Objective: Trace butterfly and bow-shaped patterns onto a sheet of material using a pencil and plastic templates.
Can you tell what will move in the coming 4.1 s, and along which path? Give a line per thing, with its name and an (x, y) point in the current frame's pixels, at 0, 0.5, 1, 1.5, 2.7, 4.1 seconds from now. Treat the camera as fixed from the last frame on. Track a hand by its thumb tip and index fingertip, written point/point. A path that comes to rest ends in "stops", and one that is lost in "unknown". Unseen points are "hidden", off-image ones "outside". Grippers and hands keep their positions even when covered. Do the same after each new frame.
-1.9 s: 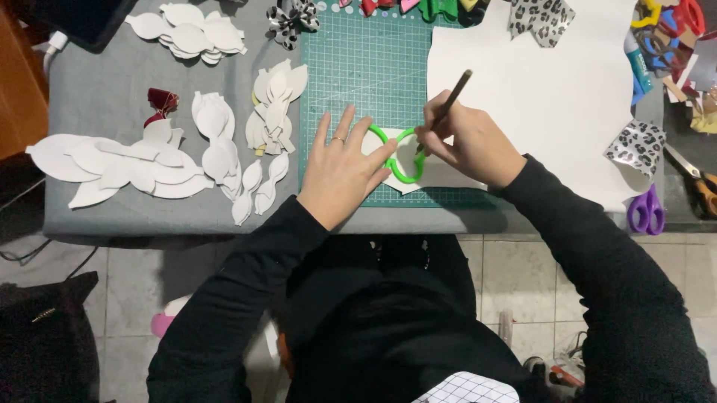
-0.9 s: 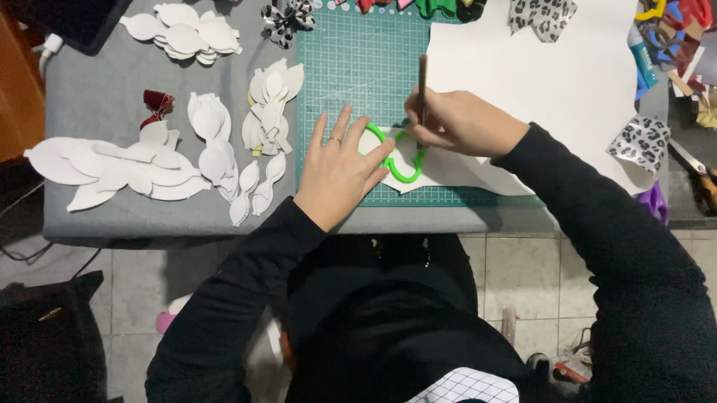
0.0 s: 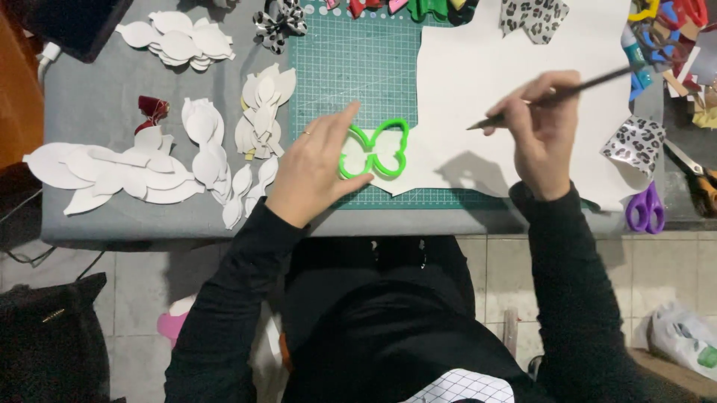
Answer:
green plastic butterfly template: (370, 150) (352, 222) (373, 242) (368, 198) (440, 167) (436, 168)
brown pencil: (549, 98) (528, 227) (492, 254) (532, 218) (504, 181) (508, 183)
left hand: (368, 179)/(354, 106) (352, 242)/(307, 196) (374, 262)/(339, 225) (368, 218)/(333, 176) (437, 203)/(414, 119) (416, 168)/(397, 150)
right hand: (512, 101)/(532, 96) (518, 201)/(512, 195) (463, 239)/(465, 217) (489, 206)/(508, 181) (453, 205)/(486, 141) (471, 169)/(487, 156)

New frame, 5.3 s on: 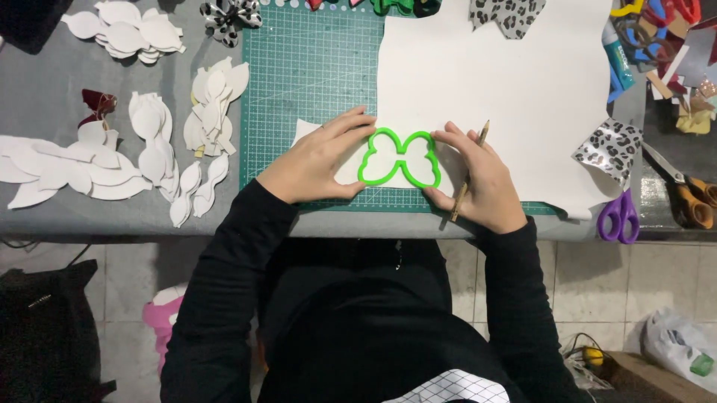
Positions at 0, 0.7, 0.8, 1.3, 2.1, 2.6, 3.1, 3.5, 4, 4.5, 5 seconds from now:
brown pencil: (470, 171) (466, 171) (466, 170) (466, 171) (461, 163) (455, 166) (455, 168) (455, 168) (459, 167) (461, 171) (486, 182)
left hand: (362, 186)/(372, 130) (358, 190)/(370, 133) (357, 194)/(370, 133) (357, 193)/(369, 136) (359, 188)/(366, 132) (352, 190)/(362, 131) (351, 188)/(362, 128) (358, 191)/(361, 129) (365, 189)/(373, 130) (370, 193)/(382, 135) (370, 197)/(383, 139)
right hand: (426, 188)/(436, 136) (423, 189)/(433, 136) (424, 188)/(433, 136) (423, 188)/(431, 137) (420, 185)/(428, 136) (413, 189)/(422, 139) (413, 188)/(424, 139) (412, 189)/(423, 140) (416, 187)/(426, 139) (419, 193)/(426, 142) (481, 177)/(468, 166)

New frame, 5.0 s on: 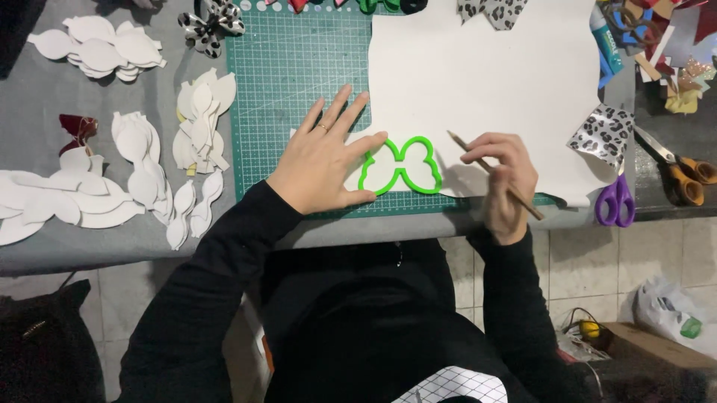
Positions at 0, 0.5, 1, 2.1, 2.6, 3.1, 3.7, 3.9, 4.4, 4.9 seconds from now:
brown pencil: (495, 175) (450, 183) (443, 182) (407, 179) (408, 168) (428, 160) (435, 159) (436, 159) (430, 161) (427, 167)
right hand: (490, 171)/(475, 159) (422, 167)/(440, 168) (413, 166)/(433, 166) (393, 175)/(400, 176) (382, 154)/(393, 155) (398, 152)/(416, 151) (406, 150)/(426, 151) (407, 150)/(426, 151) (400, 153)/(418, 153) (397, 160)/(416, 159)

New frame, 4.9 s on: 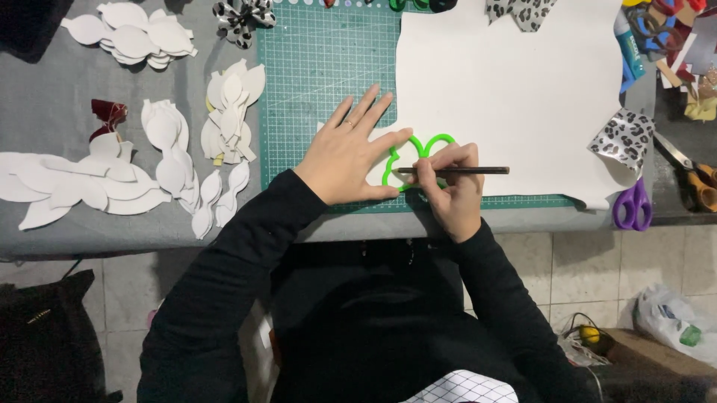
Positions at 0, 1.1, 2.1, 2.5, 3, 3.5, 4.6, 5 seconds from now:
brown pencil: (450, 170) (421, 113) (472, 123) (466, 124) (478, 122) (500, 166) (478, 160) (483, 159)
left hand: (399, 194)/(410, 132) (398, 191)/(396, 138) (393, 194)/(408, 130) (394, 193)/(409, 130) (394, 195)/(409, 130) (394, 196)/(409, 132) (439, 182)/(436, 130) (435, 190)/(435, 141)
right hand: (421, 162)/(440, 162) (411, 147)/(419, 132) (445, 131)/(461, 123) (442, 133)/(456, 128) (450, 131)/(469, 126) (465, 154)/(483, 148) (449, 197)/(446, 138) (457, 184)/(451, 134)

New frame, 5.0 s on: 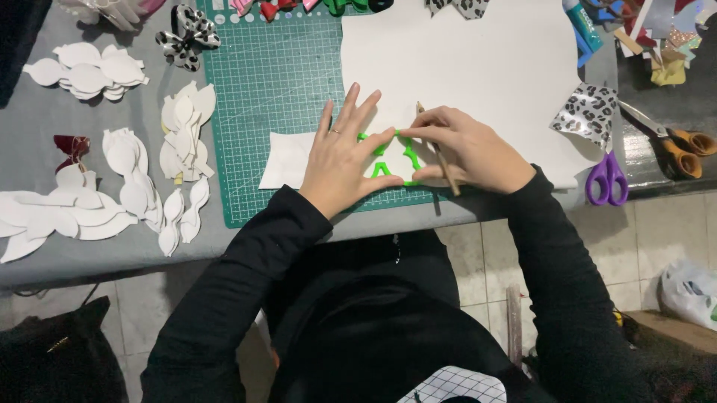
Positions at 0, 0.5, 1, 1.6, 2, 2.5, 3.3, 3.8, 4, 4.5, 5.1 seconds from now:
brown pencil: (438, 149) (449, 143) (441, 142) (416, 148) (394, 123) (418, 98) (419, 95) (458, 116) (464, 172) (450, 181) (432, 195)
right hand: (416, 178)/(404, 129) (415, 147)/(436, 138) (408, 147)/(426, 142) (400, 146)/(412, 141) (389, 141)/(403, 126) (402, 132)/(410, 119) (402, 132)/(410, 116) (421, 137)/(437, 126) (422, 166)/(438, 162) (415, 169)/(431, 165) (408, 173)/(421, 177)

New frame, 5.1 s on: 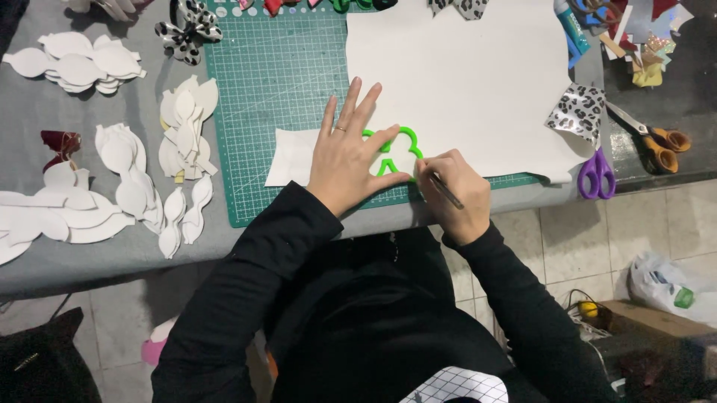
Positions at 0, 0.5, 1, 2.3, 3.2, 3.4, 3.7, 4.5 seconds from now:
green plastic butterfly template: (387, 154) (387, 155) (386, 153) (389, 152) (377, 264) (379, 270) (373, 270) (518, 153)
brown pencil: (440, 185) (449, 172) (451, 134) (492, 122) (470, 258) (456, 271) (451, 277) (573, 224)
left hand: (406, 181)/(395, 135) (407, 181)/(396, 136) (407, 179)/(395, 134) (404, 190)/(383, 106) (373, 271)/(382, 265) (374, 275)/(382, 271) (372, 277)/(378, 276) (335, 258)/(340, 258)
right hand: (416, 164)/(430, 167) (425, 165)/(441, 163) (422, 158)/(434, 147) (452, 121)/(468, 117) (453, 235)/(438, 229) (427, 257)/(419, 242) (409, 272)/(410, 256) (557, 170)/(562, 161)

